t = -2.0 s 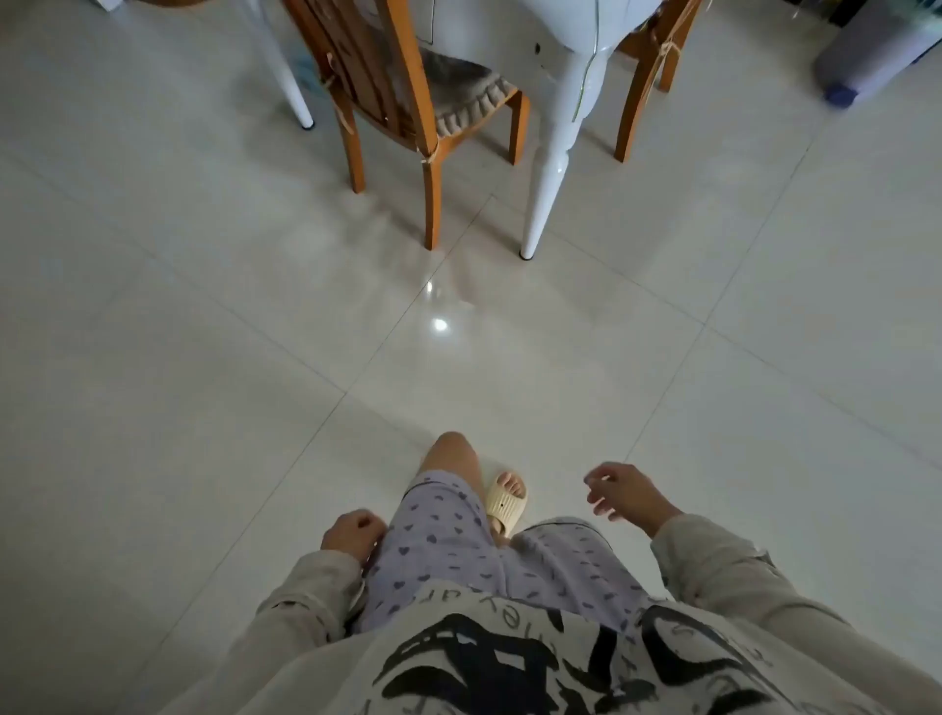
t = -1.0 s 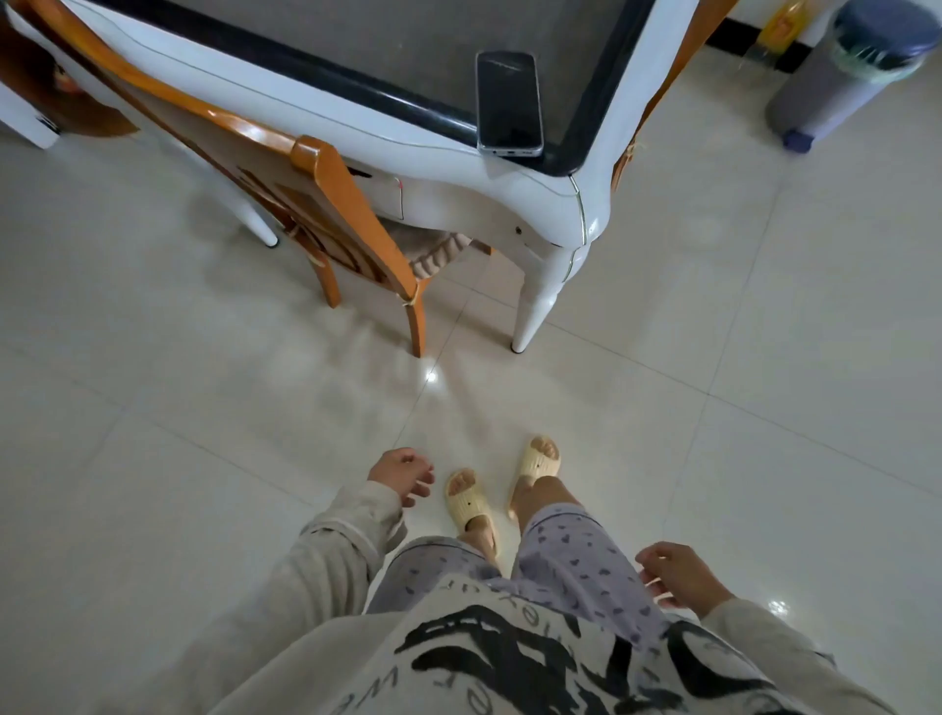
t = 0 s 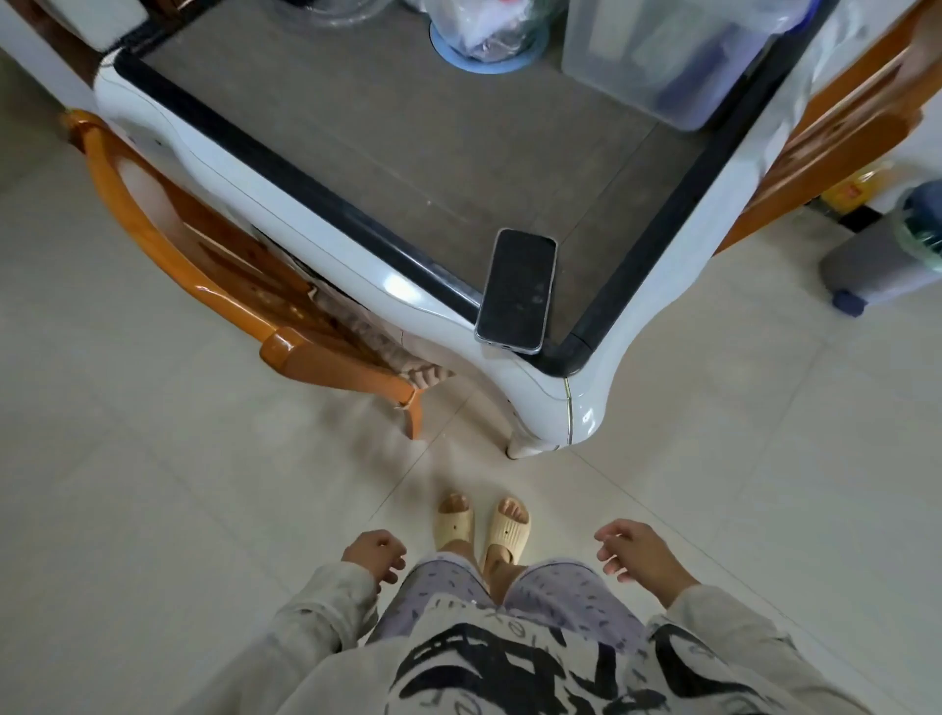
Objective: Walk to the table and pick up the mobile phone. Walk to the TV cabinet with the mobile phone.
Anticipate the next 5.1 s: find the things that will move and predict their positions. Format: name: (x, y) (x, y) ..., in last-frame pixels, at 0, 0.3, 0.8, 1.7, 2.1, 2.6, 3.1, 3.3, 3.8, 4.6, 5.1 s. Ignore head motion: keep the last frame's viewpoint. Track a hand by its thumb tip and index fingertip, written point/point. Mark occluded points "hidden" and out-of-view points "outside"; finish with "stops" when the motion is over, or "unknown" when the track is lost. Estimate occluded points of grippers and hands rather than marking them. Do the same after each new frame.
black smartphone: (517, 290) (517, 290) (521, 282) (469, 430) (403, 501) (511, 520) (704, 618) (741, 638) (913, 691) outside outside
left hand: (396, 550)/(403, 559) (446, 404)/(461, 411) (532, 291)/(463, 275) (463, 445)/(451, 407) (394, 508)/(390, 488) (504, 521)/(511, 484) (700, 622)/(699, 589) (738, 642)/(734, 606) (897, 687)/(904, 670) outside outside
right hand: (612, 541)/(596, 543) (601, 554)/(590, 562) (658, 591)/(649, 596) (649, 572)/(634, 576) (650, 603)/(637, 603) outside outside outside outside outside outside

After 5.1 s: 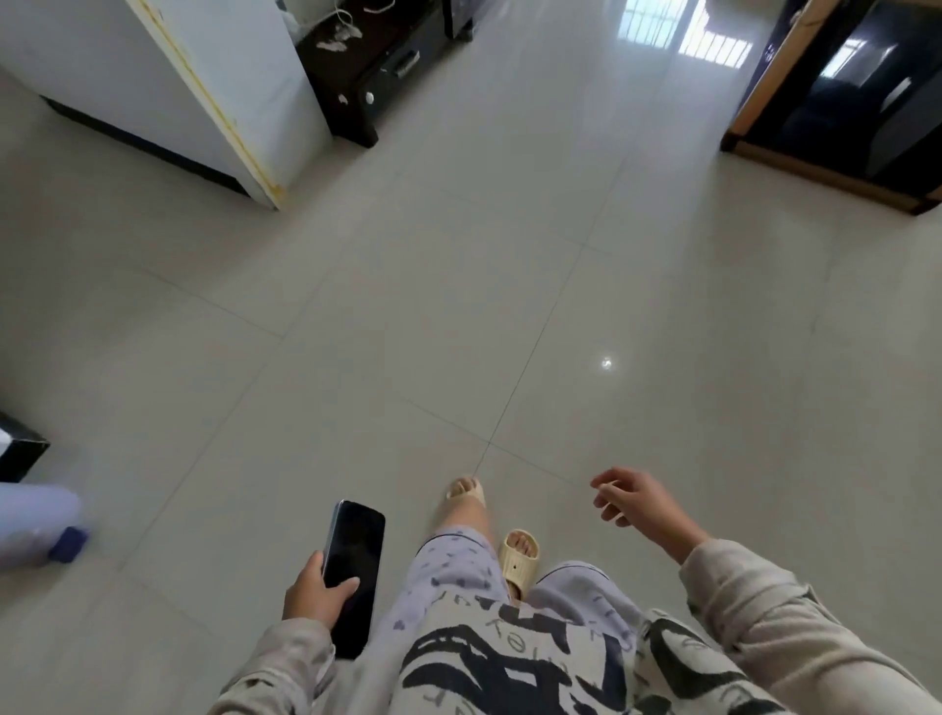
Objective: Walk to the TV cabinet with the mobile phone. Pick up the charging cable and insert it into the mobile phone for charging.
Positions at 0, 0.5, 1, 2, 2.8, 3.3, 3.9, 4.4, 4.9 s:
black smartphone: (352, 574) (392, 327) (424, 182) (413, 49) outside outside outside outside (362, 34)
left hand: (355, 583)/(339, 570) (393, 332)/(380, 325) (424, 188)/(413, 179) (415, 41)/(392, 52) outside outside outside outside (363, 32)/(359, 36)
right hand: (606, 491)/(592, 493) (604, 343)/(595, 353) (602, 210)/(592, 215) (553, 13)/(549, 27) outside outside outside outside (364, 5)/(366, 6)

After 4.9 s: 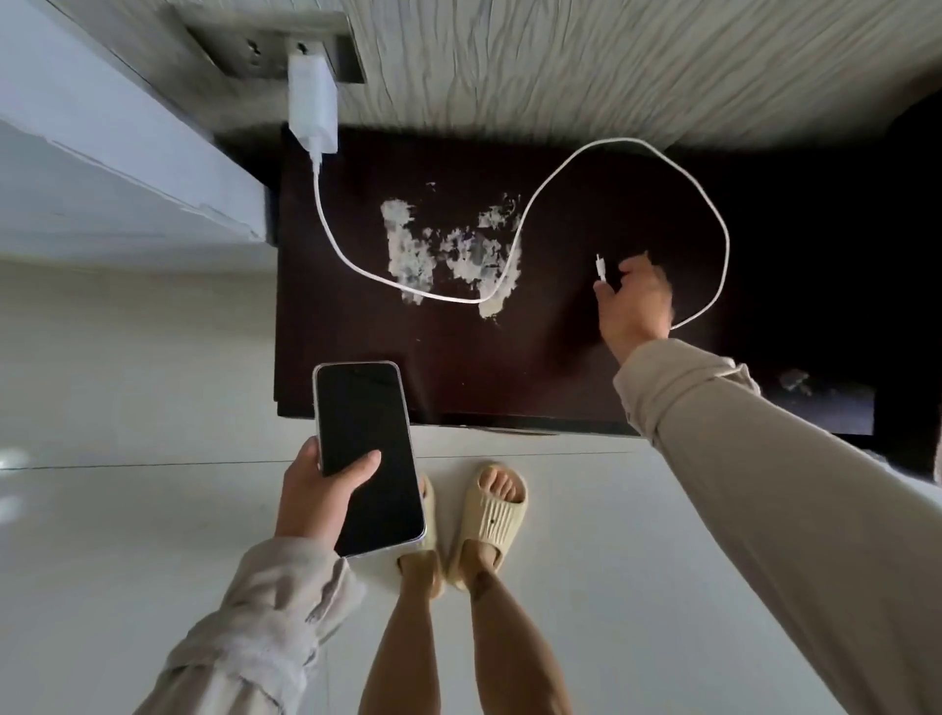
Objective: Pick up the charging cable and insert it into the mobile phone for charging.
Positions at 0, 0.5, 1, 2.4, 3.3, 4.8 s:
black smartphone: (368, 456) (383, 414) (395, 400) (408, 286) (448, 360) (456, 360)
white charging cable: (530, 206) (529, 212) (525, 342) (566, 363) (554, 376) (559, 397)
left hand: (378, 452)/(365, 439) (393, 405)/(384, 405) (394, 385)/(425, 421) (427, 299)/(407, 267) (363, 325)/(438, 341) (377, 334)/(441, 346)
right hand: (601, 281)/(618, 269) (558, 363)/(551, 356) (488, 501)/(453, 530) (471, 457)/(427, 489) (428, 561)/(410, 576) (444, 535)/(415, 616)

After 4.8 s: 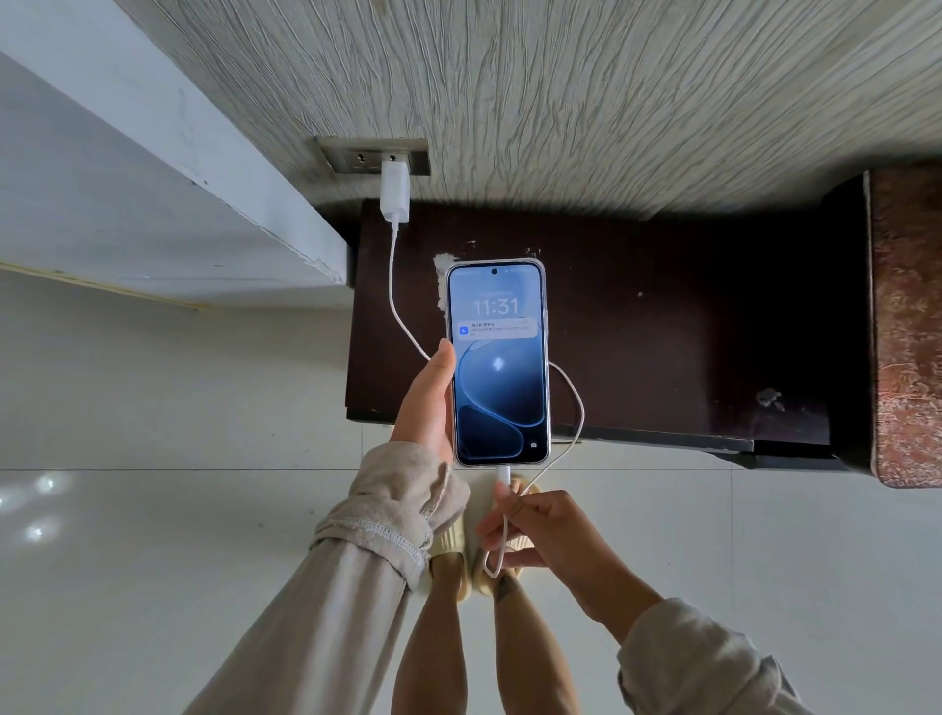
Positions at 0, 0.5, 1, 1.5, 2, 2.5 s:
black smartphone: (497, 363) (506, 364) (511, 368) stops
left hand: (444, 345)/(488, 353) (452, 346)/(496, 355) (461, 350)/(507, 365) (486, 358)/(518, 379) (491, 342)/(494, 370) (482, 376)/(489, 384)
right hand: (489, 478)/(471, 528) (496, 478)/(479, 529) (504, 480)/(491, 527) (522, 449)/(511, 468) (514, 444)/(503, 457) (507, 469)/(491, 463)

